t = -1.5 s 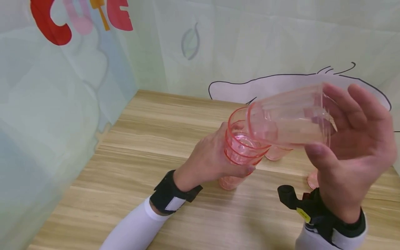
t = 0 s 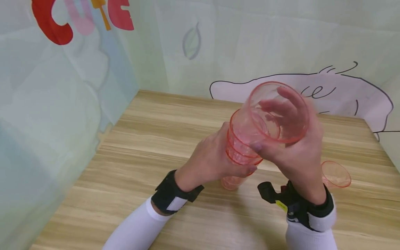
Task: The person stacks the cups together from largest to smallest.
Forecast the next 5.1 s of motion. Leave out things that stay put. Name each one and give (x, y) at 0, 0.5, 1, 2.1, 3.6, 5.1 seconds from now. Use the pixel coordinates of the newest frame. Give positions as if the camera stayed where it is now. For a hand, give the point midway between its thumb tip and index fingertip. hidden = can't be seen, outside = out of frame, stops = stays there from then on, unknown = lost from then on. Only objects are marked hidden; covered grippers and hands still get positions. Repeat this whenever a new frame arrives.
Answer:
clear pink plastic cup: (272, 119) (259, 123) (260, 124) (258, 121) stops
right hand: (256, 115) (244, 120) (245, 124) (259, 136) (269, 129) (272, 122)

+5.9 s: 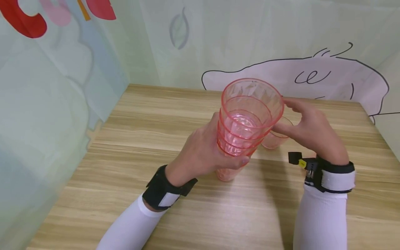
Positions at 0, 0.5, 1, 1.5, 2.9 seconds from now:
clear pink plastic cup: (276, 134) (276, 134) (276, 134) (275, 134) (280, 126)
right hand: (265, 114) (264, 115) (263, 119) (262, 123) (267, 114)

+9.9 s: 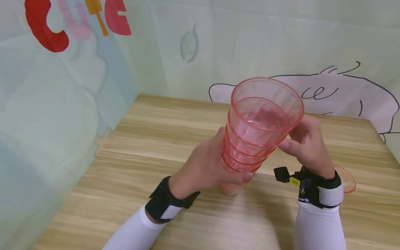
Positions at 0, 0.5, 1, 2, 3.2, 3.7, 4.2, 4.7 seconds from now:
right hand: (263, 124) (264, 119) (259, 116) (250, 124) (251, 140) (256, 140) (256, 142) (258, 137)

